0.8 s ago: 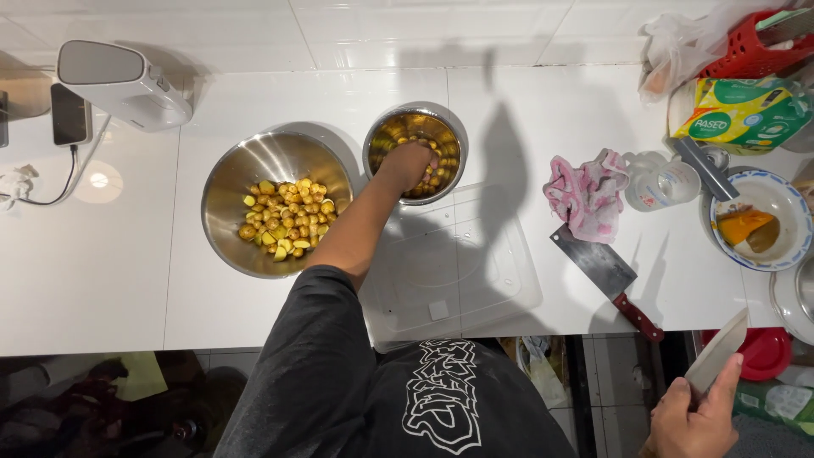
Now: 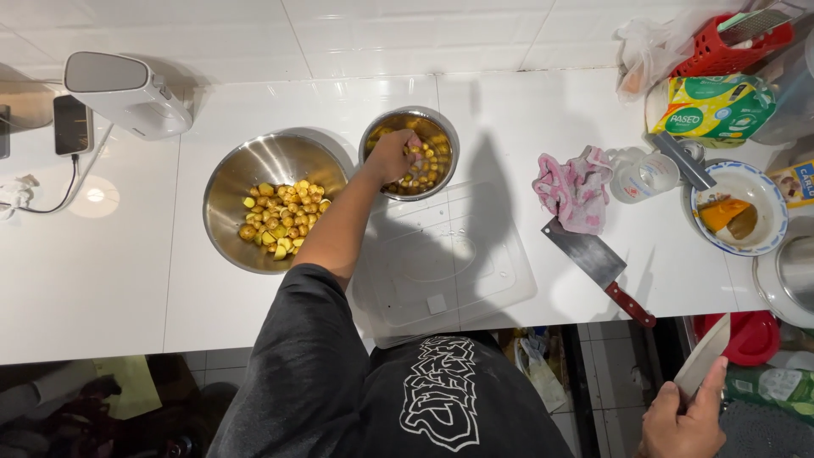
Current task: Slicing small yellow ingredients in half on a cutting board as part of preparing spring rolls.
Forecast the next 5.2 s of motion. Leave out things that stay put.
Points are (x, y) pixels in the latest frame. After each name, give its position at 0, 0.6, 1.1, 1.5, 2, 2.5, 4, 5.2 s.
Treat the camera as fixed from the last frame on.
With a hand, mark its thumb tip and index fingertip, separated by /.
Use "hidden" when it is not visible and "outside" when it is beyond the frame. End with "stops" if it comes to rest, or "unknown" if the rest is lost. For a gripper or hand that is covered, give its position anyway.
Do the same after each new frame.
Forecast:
small kitchen knife: (701, 360) (700, 361) (700, 365) (701, 364) (691, 343) (684, 351) (452, 268) (461, 265)
left hand: (413, 155)/(419, 149) (419, 146)/(418, 153) (419, 176)/(433, 181) (413, 151)/(415, 156) (404, 149)/(408, 152) (409, 140)/(406, 139) (436, 253)/(433, 255) (438, 253)/(436, 248)
right hand: (675, 383)/(726, 363) (672, 384)/(726, 363) (671, 388)/(726, 365) (672, 390)/(727, 367) (663, 370)/(713, 343) (660, 380)/(706, 352) (477, 297)/(455, 265) (496, 301)/(465, 267)

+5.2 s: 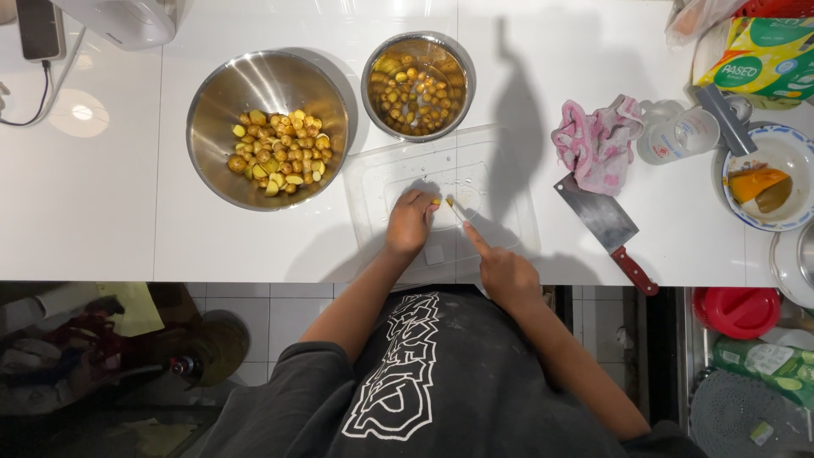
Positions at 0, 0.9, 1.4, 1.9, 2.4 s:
small kitchen knife: (462, 219) (525, 234) (521, 239) stops
small yellow potato: (438, 201) hidden hidden hidden (282, 124)
left hand: (439, 204)/(437, 199) (442, 206)/(446, 206) (447, 208)/(452, 191) (446, 201)/(450, 195) (304, 145)/(296, 121)
right hand: (495, 260)/(466, 222) (528, 272)/(530, 227) stops

